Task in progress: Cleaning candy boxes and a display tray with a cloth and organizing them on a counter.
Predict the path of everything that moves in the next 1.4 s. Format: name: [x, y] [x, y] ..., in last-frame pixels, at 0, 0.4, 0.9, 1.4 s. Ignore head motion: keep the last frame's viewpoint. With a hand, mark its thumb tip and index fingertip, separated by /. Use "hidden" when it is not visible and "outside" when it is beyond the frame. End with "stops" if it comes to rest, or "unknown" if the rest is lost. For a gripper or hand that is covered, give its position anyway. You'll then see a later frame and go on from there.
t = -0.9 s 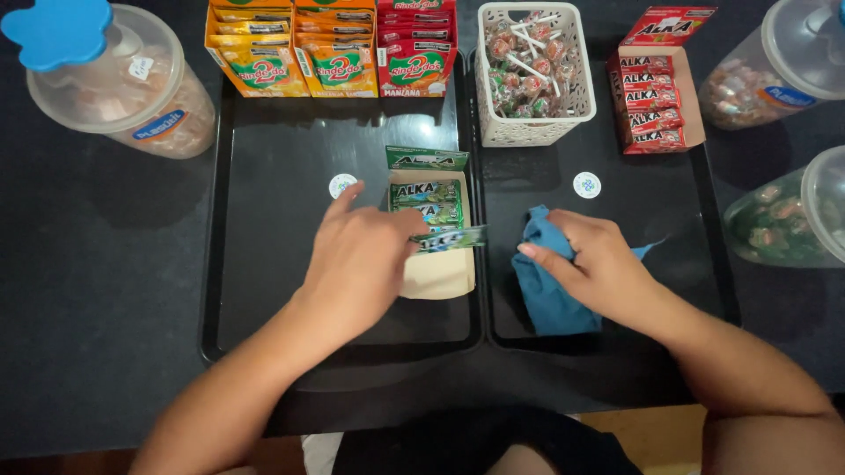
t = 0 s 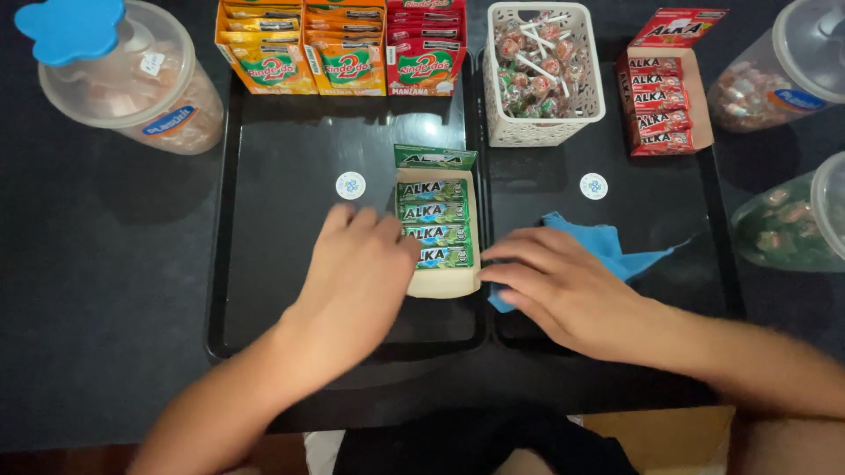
green ALKA display box: [438, 223] [436, 222] [485, 133] [665, 127]
green ALKA candy pack: [441, 256] [431, 257] [499, 184] hidden
left hand: [393, 254]/[401, 262] [445, 374]/[472, 350] [447, 382]/[485, 341] [449, 374]/[489, 338]
right hand: [499, 296]/[481, 277] [449, 284]/[450, 295] [519, 222]/[511, 221] [695, 212]/[708, 206]

